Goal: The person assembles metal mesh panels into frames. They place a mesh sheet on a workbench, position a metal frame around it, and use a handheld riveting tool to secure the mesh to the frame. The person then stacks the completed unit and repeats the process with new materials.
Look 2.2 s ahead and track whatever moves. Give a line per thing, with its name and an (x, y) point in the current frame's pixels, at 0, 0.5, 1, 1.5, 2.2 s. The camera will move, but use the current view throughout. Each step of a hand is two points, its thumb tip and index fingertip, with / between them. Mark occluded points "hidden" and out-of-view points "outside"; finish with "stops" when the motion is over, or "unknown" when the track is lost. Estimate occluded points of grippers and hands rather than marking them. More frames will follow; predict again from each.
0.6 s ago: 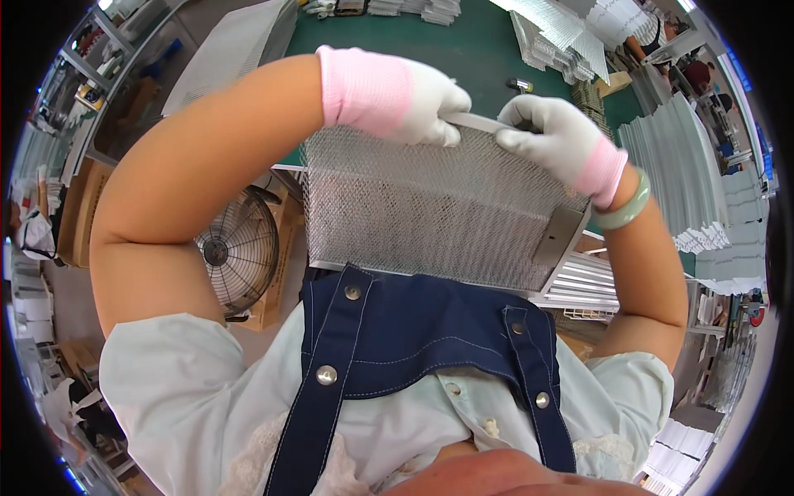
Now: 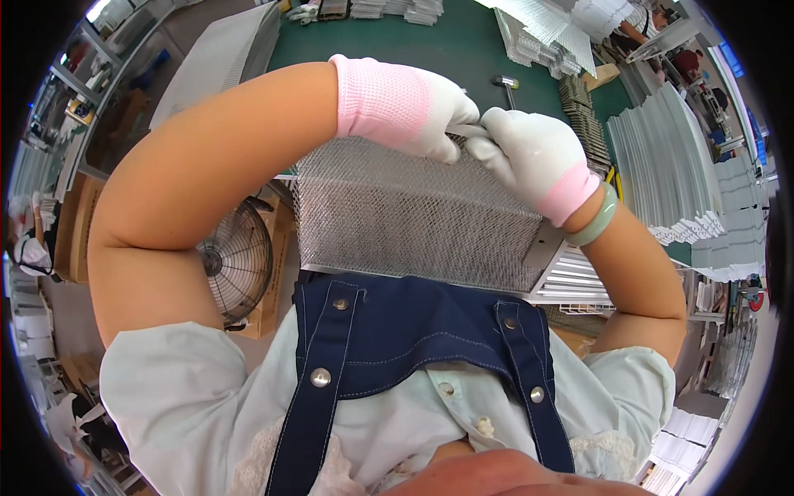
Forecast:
metal mesh panel with aluminum frame: (424, 208) (418, 213) (405, 213) (422, 189) (489, 86)
left hand: (451, 157)/(454, 132) (411, 144)/(385, 128) (391, 125)/(364, 120) (297, 238)/(268, 244) (401, 67)/(412, 49)
right hand: (469, 144)/(494, 138) (466, 151)/(492, 150) (467, 143)/(479, 150) (501, 145)/(505, 157) (470, 164)/(467, 146)

